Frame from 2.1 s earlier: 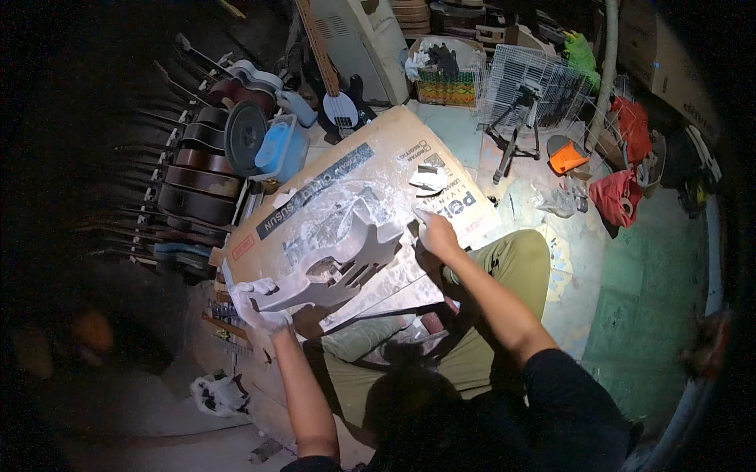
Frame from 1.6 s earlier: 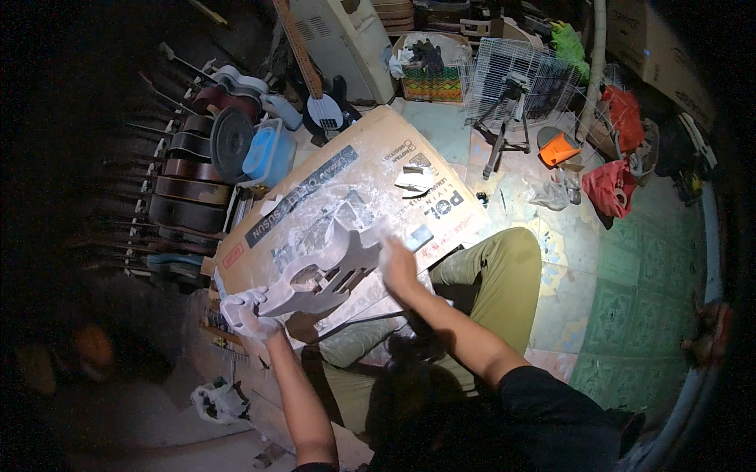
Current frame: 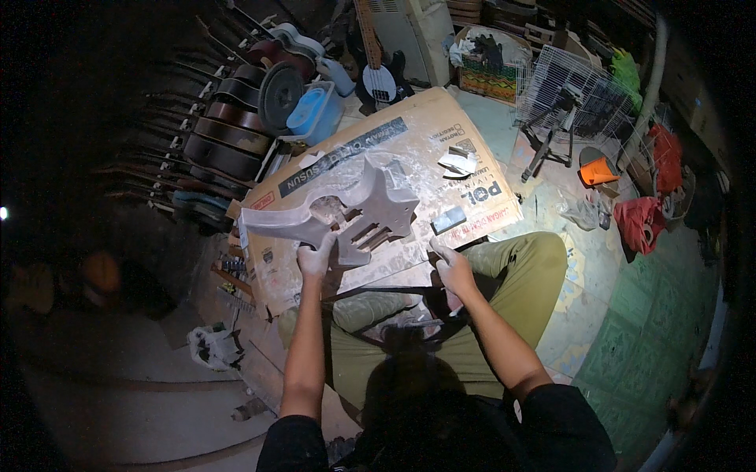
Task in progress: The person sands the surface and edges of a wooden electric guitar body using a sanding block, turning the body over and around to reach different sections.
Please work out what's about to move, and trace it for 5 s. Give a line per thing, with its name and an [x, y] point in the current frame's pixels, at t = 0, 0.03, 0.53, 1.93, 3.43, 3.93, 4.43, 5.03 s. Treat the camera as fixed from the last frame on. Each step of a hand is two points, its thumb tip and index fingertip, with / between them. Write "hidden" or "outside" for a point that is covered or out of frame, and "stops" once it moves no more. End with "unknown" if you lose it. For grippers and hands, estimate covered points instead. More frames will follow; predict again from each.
wooden electric guitar body: [352, 219] [352, 221] [367, 220] [351, 242] stops
gray piece of sandpaper: [435, 248] [434, 248] [398, 240] [434, 247] [402, 263] [406, 254] [414, 265] [417, 267]
blue-gray sanding block: [448, 219] [448, 219] [448, 219] [448, 219] [447, 227] [436, 249] [421, 282] [419, 288]
left hand: [330, 235]/[320, 234] [323, 232]/[315, 230] [317, 210]/[300, 203] [265, 253]/[270, 253] [390, 264]/[394, 262] [389, 261]/[391, 254] [399, 268]/[404, 258] [410, 272]/[413, 265]
right hand: [440, 262]/[434, 245] [440, 262]/[433, 246] [408, 255]/[396, 238] [433, 248]/[432, 249] [445, 236]/[444, 219] [442, 256]/[448, 232] [428, 262]/[419, 258] [418, 267]/[414, 260]

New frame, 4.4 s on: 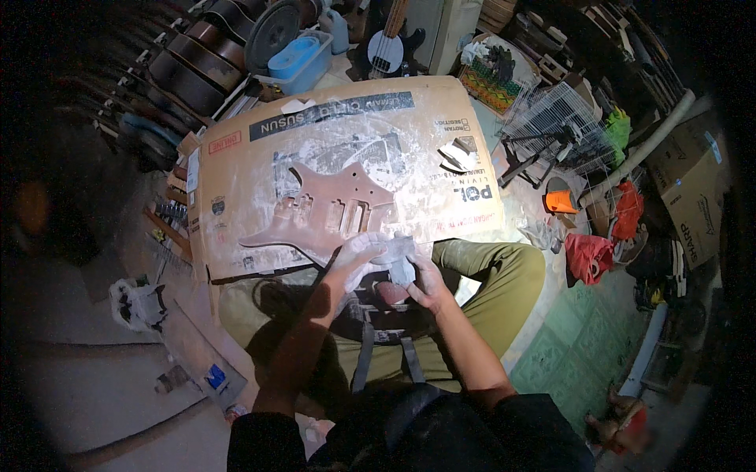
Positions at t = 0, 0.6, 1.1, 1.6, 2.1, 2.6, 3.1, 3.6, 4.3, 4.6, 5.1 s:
gray piece of sandpaper: [396, 249] [398, 252] [406, 258] [397, 247] [374, 230] [367, 222] [363, 220] [365, 222] [366, 229] [373, 233] [371, 226]
blue-gray sanding block: [402, 269] [403, 275] [412, 275] [401, 252] [375, 230] [368, 222] [364, 220] [367, 222] [368, 228] [374, 232] [373, 225]
left hand: [382, 250]/[386, 240] [391, 256]/[393, 248] [396, 262]/[393, 252] [340, 213]/[320, 198] [341, 208]/[305, 191] [340, 210]/[305, 193] [339, 210]/[307, 194] [339, 210]/[306, 193] [339, 205]/[308, 189] [337, 204]/[308, 190] [337, 209]/[312, 197]
right hand: [411, 249]/[398, 242] [402, 252]/[395, 243] [419, 251]/[396, 256] [394, 251]/[395, 238] [383, 248]/[375, 233] [376, 243]/[368, 230] stops

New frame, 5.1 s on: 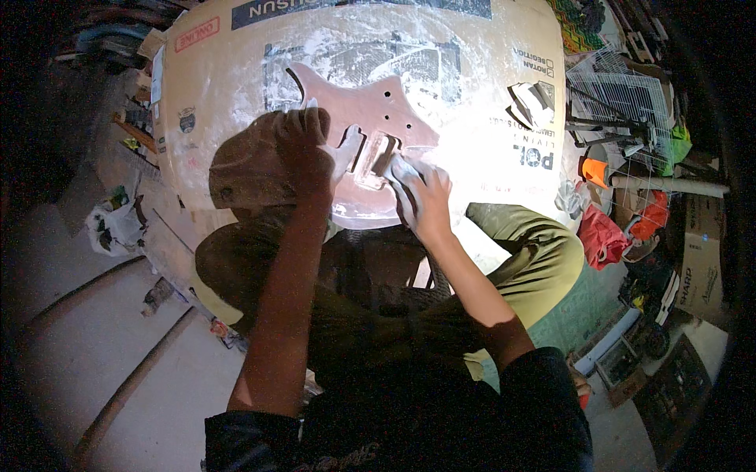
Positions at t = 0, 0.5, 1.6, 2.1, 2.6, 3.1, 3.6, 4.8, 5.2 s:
wooden electric guitar body: [346, 149] [345, 150] [347, 147] [342, 146] [345, 142] [350, 144] [342, 144] [329, 130] [339, 137]
gray piece of sandpaper: [398, 165] [393, 160] [393, 170] [403, 173] [461, 225] [452, 212] [479, 195] [463, 195] [463, 195]
blue-gray sanding block: [403, 171] [398, 165] [397, 176] [407, 179] [463, 233] [453, 219] [479, 203] [465, 203] [464, 203]
left hand: [354, 131]/[320, 113] [330, 130]/[312, 106] [354, 128]/[318, 110] [341, 127]/[307, 107] [373, 165]/[320, 106] [384, 143]/[320, 97] [369, 164]/[315, 103] [340, 157]/[304, 94] [347, 150]/[320, 111]
right hand: [399, 189]/[396, 170] [399, 187]/[395, 169] [398, 189]/[391, 172] [414, 196]/[410, 176] [462, 234]/[475, 218] [451, 220]/[463, 203] [477, 203]/[485, 190] [463, 202]/[471, 187] [461, 204]/[470, 188]

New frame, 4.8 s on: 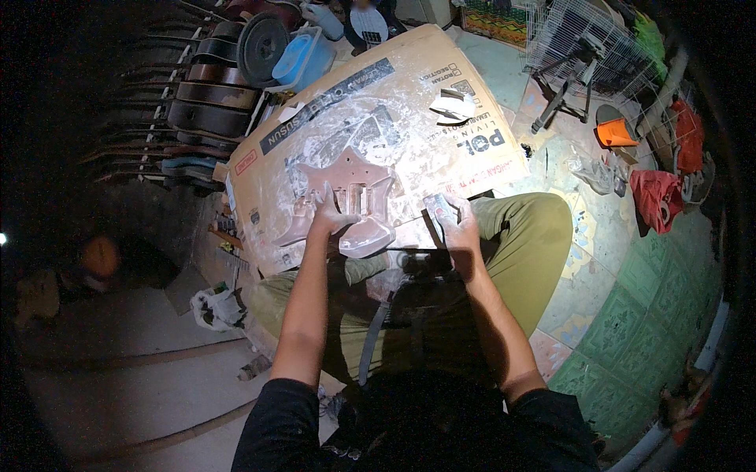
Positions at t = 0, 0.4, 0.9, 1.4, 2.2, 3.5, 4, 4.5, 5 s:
left hand: [358, 219]/[321, 184] [355, 211]/[329, 190] [350, 199]/[342, 202] [355, 246]/[337, 228] [366, 254]/[348, 241] [379, 261]/[354, 241] [352, 256]/[342, 249] [356, 254]/[344, 246] [358, 251]/[346, 245]
right hand: [436, 211]/[444, 198] [436, 213]/[443, 199] [439, 214]/[444, 201] [441, 214]/[445, 203] [437, 218]/[441, 205] [430, 216]/[433, 205] stops

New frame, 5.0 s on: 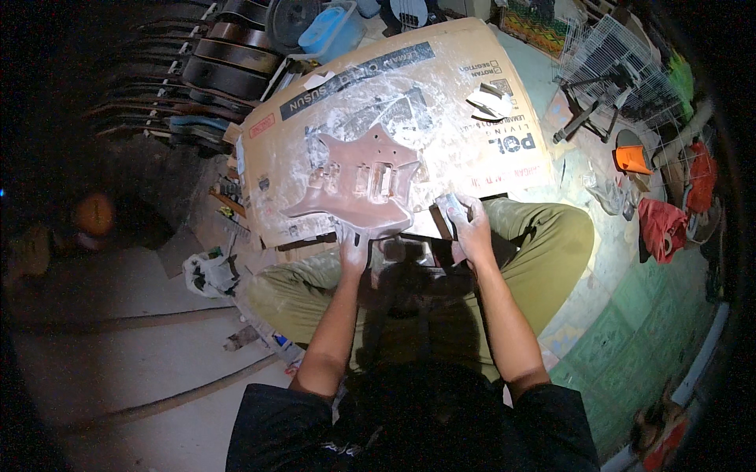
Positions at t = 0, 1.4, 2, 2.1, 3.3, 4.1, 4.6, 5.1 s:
wooden electric guitar body: [356, 181] [376, 159] [376, 159] [376, 159] [376, 159] [390, 155] [400, 163] [399, 161]
gray piece of sandpaper: [450, 206] [466, 210] [441, 228] [444, 228] [427, 201] [437, 200] [436, 201] [472, 186]
blue-gray sanding block: [455, 212] [469, 225] [448, 244] [450, 244] hidden hidden hidden [474, 192]
left hand: [370, 231]/[357, 224] [454, 198]/[452, 186] [439, 229]/[442, 208] [440, 229]/[442, 209] [347, 181]/[329, 165] [368, 193]/[348, 193] [383, 218]/[365, 217] [392, 235]/[371, 227]
right hand: [450, 209]/[456, 197] [477, 206]/[466, 199] [452, 218]/[440, 218] [453, 218]/[440, 218] [417, 214]/[423, 202] [418, 203]/[428, 192] [422, 204]/[432, 195] [468, 192]/[481, 175]

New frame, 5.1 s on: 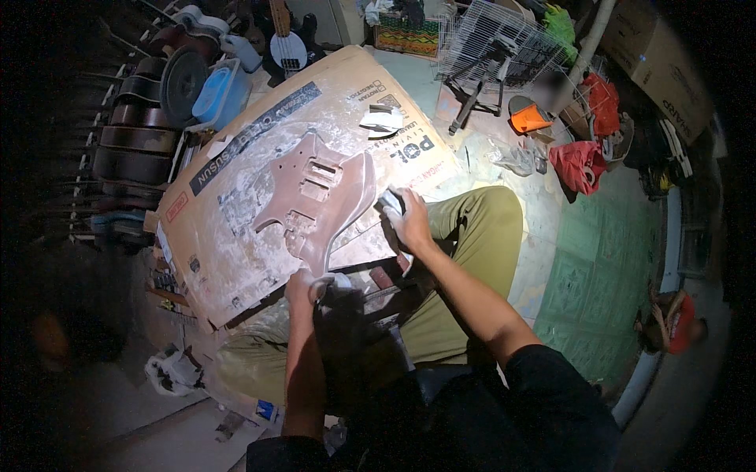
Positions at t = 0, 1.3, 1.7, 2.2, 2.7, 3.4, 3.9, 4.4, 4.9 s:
wooden electric guitar body: [319, 201] [316, 187] [315, 187] [311, 188] [313, 187] stops
gray piece of sandpaper: [391, 202] [380, 191] [378, 194] [377, 185] [381, 179] [381, 202] [378, 208] [381, 204] [383, 202]
blue-gray sanding block: [395, 206] [384, 196] [382, 199] [381, 190] [385, 184] [386, 207] [383, 213] [386, 209] [387, 207]
left hand: [332, 274]/[311, 274] [341, 240]/[333, 196] [340, 238]/[332, 196] [345, 248]/[329, 196] unknown
right hand: [390, 209]/[397, 189] [385, 200]/[379, 185] [385, 204]/[379, 190] [386, 200]/[377, 184] [387, 201]/[379, 187] [386, 208]/[383, 195] [384, 208]/[378, 196] [390, 209]/[383, 192] [389, 205]/[379, 189]

